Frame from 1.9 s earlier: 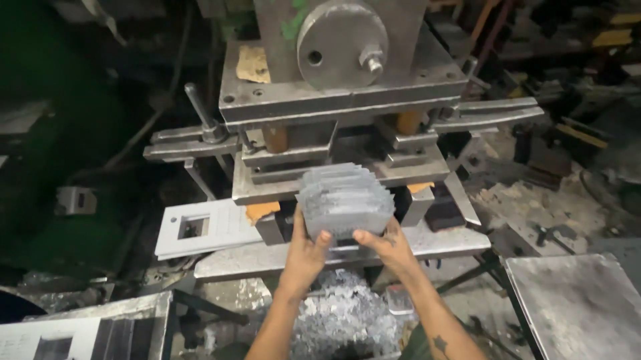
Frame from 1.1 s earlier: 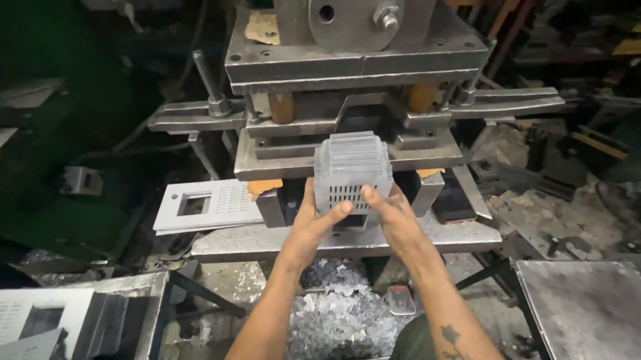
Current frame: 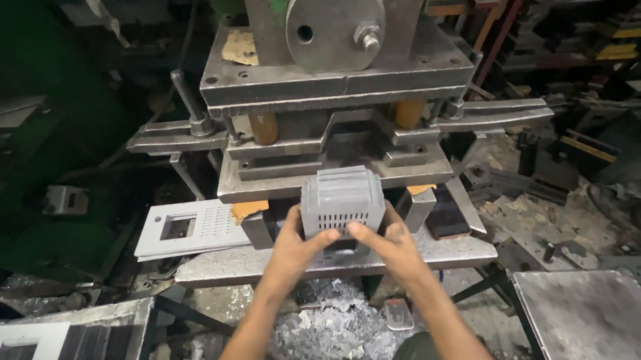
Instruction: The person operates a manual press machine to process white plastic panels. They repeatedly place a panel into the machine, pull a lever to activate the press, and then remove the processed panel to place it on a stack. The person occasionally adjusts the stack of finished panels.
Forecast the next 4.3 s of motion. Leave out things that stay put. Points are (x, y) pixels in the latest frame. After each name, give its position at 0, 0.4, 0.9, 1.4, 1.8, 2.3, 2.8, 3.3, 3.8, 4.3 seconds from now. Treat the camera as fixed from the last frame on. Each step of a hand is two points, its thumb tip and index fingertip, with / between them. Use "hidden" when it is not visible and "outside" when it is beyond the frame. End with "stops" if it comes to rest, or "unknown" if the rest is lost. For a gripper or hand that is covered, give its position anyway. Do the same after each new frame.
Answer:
stack of white slotted panels: (343, 203) (343, 198) (345, 214) (346, 210) (347, 215) (345, 207) (345, 201) (342, 201) (345, 205) (349, 209)
left hand: (336, 233)/(318, 206) (334, 240)/(307, 195) (344, 241)/(323, 220) (358, 237)/(304, 166) (359, 245)/(291, 166) (357, 234)/(300, 158) (357, 221)/(321, 185) (350, 217)/(320, 185) (343, 226)/(312, 192) (334, 240)/(316, 226)
right hand: (355, 224)/(361, 195) (357, 229)/(353, 199) (353, 232)/(362, 200) (353, 235)/(382, 160) (371, 246)/(387, 158) (370, 242)/(380, 155) (367, 212)/(362, 188) (365, 218)/(363, 180) (347, 234)/(359, 201) (348, 249)/(355, 228)

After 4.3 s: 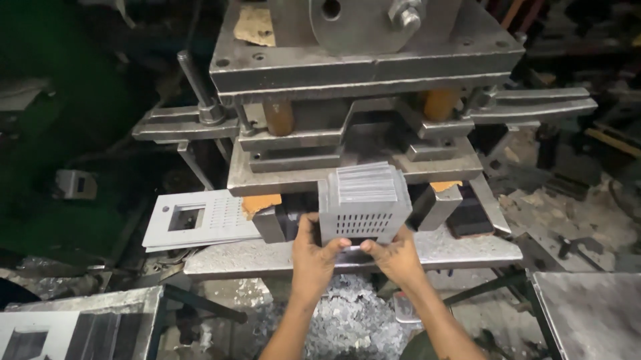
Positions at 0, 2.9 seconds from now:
stack of white slotted panels: (365, 205) outside
right hand: (362, 247)/(369, 224) (594, 343)/(585, 338)

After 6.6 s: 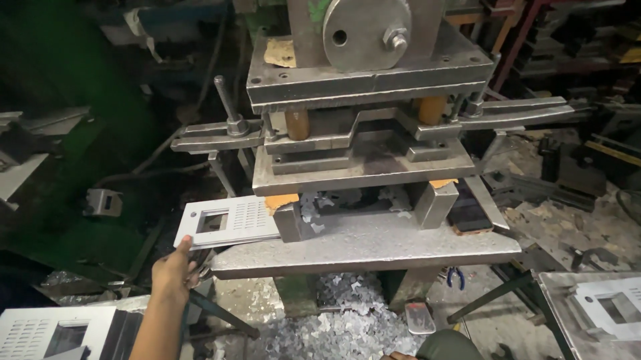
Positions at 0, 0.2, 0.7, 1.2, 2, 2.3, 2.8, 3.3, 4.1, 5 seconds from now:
white slotted panel: (229, 219) (231, 219) (216, 223) (168, 248) (382, 139) (382, 132) (385, 131) (384, 132) (384, 135) (371, 218)
white slotted panel: hidden hidden hidden (247, 232) (247, 232) (247, 232) (225, 229) (224, 226) (226, 225) (229, 230)
left hand: (187, 237)/(189, 254) (182, 242)/(182, 249) (167, 240)/(167, 243) (111, 289)/(123, 286) (308, 203)/(323, 200) (243, 226)/(238, 219) (273, 265)/(242, 228) (281, 263)/(241, 227) (286, 266)/(243, 228) (243, 246)/(201, 233)

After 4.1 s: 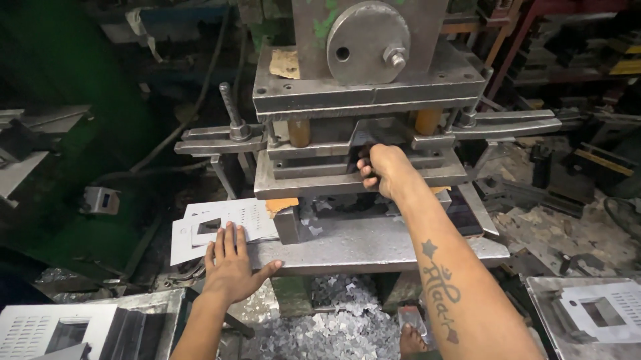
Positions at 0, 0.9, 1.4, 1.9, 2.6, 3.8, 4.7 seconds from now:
white slotted panel: (379, 136) (365, 218) (359, 238) (359, 243) stops
white slotted panel: (222, 226) (224, 230) (187, 231) (372, 172) (383, 135) (382, 135) (378, 142)
left hand: (280, 265)/(236, 226) (236, 245)/(194, 231) (129, 264)/(140, 265) (307, 182)/(325, 183) (279, 283)/(260, 256) (276, 313)/(264, 259) (190, 240)/(179, 250)
right hand: (370, 155)/(362, 155) (388, 243)/(386, 252) (376, 263)/(369, 276) (376, 199)/(366, 193) (378, 151)/(372, 148) (375, 158)/(368, 154) (366, 157)/(361, 159)

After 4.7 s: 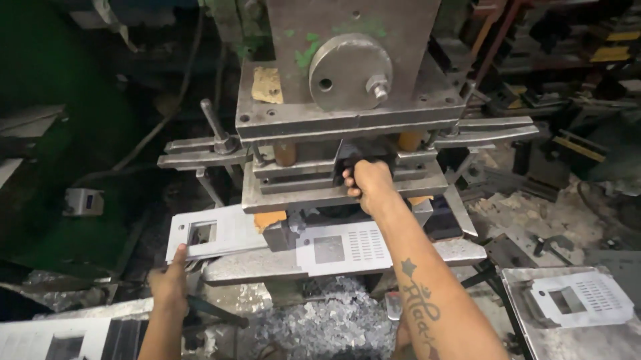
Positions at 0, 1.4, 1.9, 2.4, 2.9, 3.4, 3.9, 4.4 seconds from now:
white slotted panel: (364, 153) (354, 239) (355, 254) stops
white slotted panel: (219, 231) (188, 260) (318, 220) (373, 156) (372, 153) (371, 152) (373, 153) (367, 156)
left hand: (185, 246)/(175, 255) (141, 302)/(150, 300) (245, 258)/(257, 256) (305, 240)/(319, 236) (224, 329)/(238, 324) (176, 322)/(201, 316) (177, 293)/(182, 290) (184, 293)/(191, 290)
right hand: (353, 165)/(349, 166) (378, 258)/(371, 261) (366, 267)/(357, 279) (361, 169)/(353, 173) (365, 167)/(358, 164) (359, 166)/(354, 166) (355, 164)/(354, 167) (362, 167)/(358, 167)

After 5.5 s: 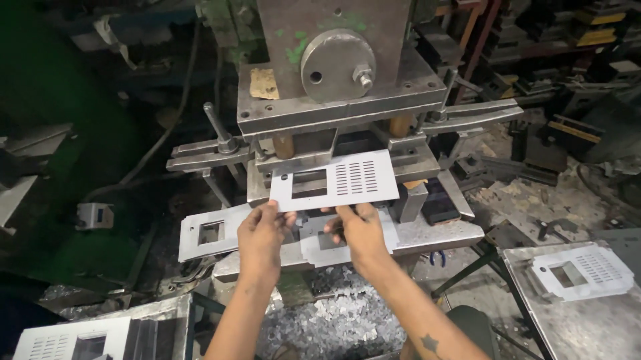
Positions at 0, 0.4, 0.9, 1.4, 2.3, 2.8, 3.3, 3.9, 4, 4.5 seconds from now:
white slotted panel: (334, 181) (352, 163) (350, 138) (356, 140) (356, 144) (353, 142) (346, 233) (351, 235) stops
white slotted panel: (225, 231) (225, 231) (225, 231) (222, 228) (220, 229) (213, 237) (195, 242) (335, 177) (337, 182) (362, 138)
left hand: (270, 201)/(281, 205) (292, 185)/(305, 189) (251, 231)/(261, 230) (190, 239)/(189, 241) (178, 260)/(172, 261) (181, 271)/(179, 278) (170, 298)/(179, 295) (273, 194)/(282, 197) (275, 197)/(284, 200) (294, 202)/(307, 202)
right hand: (338, 202)/(331, 202) (347, 190)/(340, 187) (347, 153)/(340, 154) (347, 157)/(341, 156) (346, 157)/(339, 157) (349, 160)/(346, 166) (364, 247)/(358, 255) (345, 205)/(336, 211) (343, 206)/(334, 208) (346, 157)/(340, 165)

